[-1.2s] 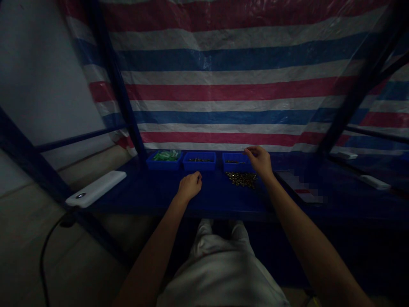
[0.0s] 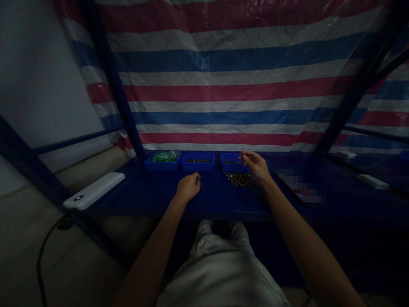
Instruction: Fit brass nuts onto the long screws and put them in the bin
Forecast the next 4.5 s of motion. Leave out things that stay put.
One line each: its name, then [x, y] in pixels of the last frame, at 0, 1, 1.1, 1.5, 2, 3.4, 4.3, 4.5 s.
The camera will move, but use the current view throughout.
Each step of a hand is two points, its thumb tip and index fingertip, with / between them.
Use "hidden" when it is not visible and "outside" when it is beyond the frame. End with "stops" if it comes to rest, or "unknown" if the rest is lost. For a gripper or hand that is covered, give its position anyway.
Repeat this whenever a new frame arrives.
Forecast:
right hand: [244, 157]/[242, 154] [262, 163]/[261, 160] [262, 168]/[260, 166] [261, 176]/[255, 173] [262, 177]/[257, 174] [251, 164]/[253, 161] [255, 167]/[255, 166] [257, 172]/[257, 174]

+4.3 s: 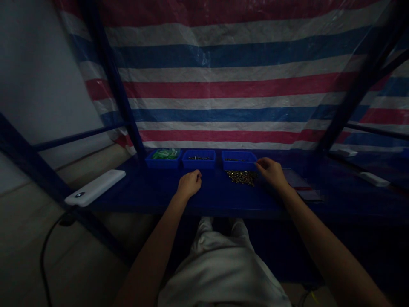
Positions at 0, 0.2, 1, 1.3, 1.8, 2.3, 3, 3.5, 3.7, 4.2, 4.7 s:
small brass nut: hidden hidden hidden [258, 172] [250, 147] [243, 151] [243, 151] hidden hidden hidden hidden
right hand: [256, 164]/[256, 164] [257, 170]/[258, 171] [258, 173]/[257, 172] [259, 172]/[259, 172] [251, 148]/[252, 147] [243, 154]/[244, 150] [244, 155]/[245, 153] [251, 154]/[250, 151] [256, 161]/[253, 158] [258, 174]/[254, 174] [260, 173]/[259, 172]

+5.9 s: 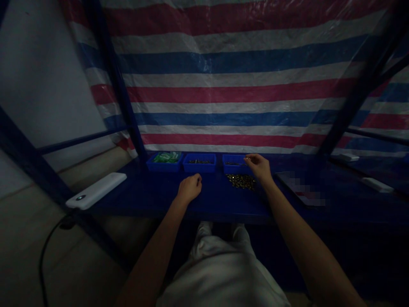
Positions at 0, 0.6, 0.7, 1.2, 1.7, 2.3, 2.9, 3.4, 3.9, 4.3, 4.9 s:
small brass nut: hidden hidden hidden hidden hidden hidden [257, 178] [248, 162] [250, 162] [254, 158] hidden
right hand: [244, 159]/[246, 158] [249, 160]/[248, 157] [250, 158]/[250, 156] [250, 156]/[250, 159] [259, 161]/[258, 163] [258, 179]/[256, 179] [257, 179]/[258, 179] [249, 167]/[249, 163] [251, 162]/[252, 162] [256, 162]/[257, 159] [251, 166]/[250, 163]

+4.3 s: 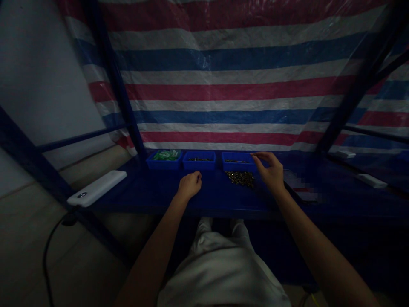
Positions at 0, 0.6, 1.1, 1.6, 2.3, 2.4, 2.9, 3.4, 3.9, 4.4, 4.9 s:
small brass nut: hidden hidden hidden [256, 175] [253, 161] [248, 157] [244, 158] [248, 155] hidden hidden hidden
right hand: [255, 159]/[255, 155] [250, 163]/[249, 160] [257, 174]/[256, 174] [257, 177]/[256, 177] [254, 164]/[254, 162] [249, 161]/[248, 158] [248, 153]/[248, 156] [250, 158]/[252, 156] [249, 155]/[250, 152] [260, 165]/[257, 162] [255, 182]/[257, 181]

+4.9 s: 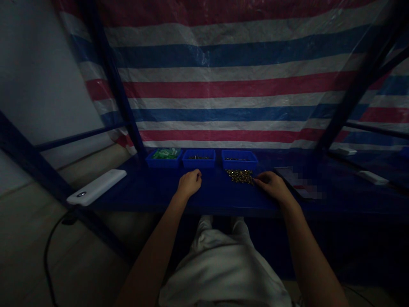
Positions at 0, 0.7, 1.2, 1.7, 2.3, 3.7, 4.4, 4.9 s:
small brass nut: [253, 178] [257, 161] [250, 159] [255, 159] [258, 159] hidden hidden hidden
right hand: [255, 180]/[257, 179] [258, 160]/[257, 164] [251, 162]/[249, 159] [259, 158]/[259, 156] [263, 160]/[259, 160] [259, 161]/[259, 162] [251, 170]/[251, 171] [257, 171]/[255, 171]

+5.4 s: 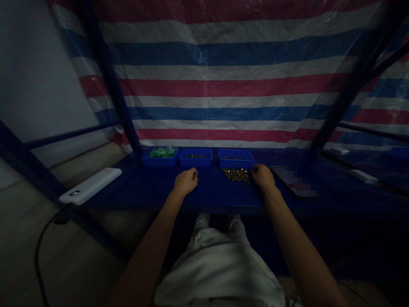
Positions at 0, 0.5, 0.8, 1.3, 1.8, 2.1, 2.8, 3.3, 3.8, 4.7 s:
small brass nut: hidden [254, 167] [245, 153] [246, 155] [262, 142] hidden hidden hidden hidden hidden
small brass nut: hidden hidden hidden hidden hidden hidden hidden [246, 180] [252, 167] [246, 162]
right hand: [253, 171]/[252, 170] [255, 166]/[256, 166] [247, 157]/[248, 155] [246, 155]/[248, 154] [263, 144]/[266, 142] [247, 152]/[248, 152] [244, 171]/[244, 171] [247, 182]/[248, 181] [253, 169]/[253, 167] [246, 166]/[243, 165]

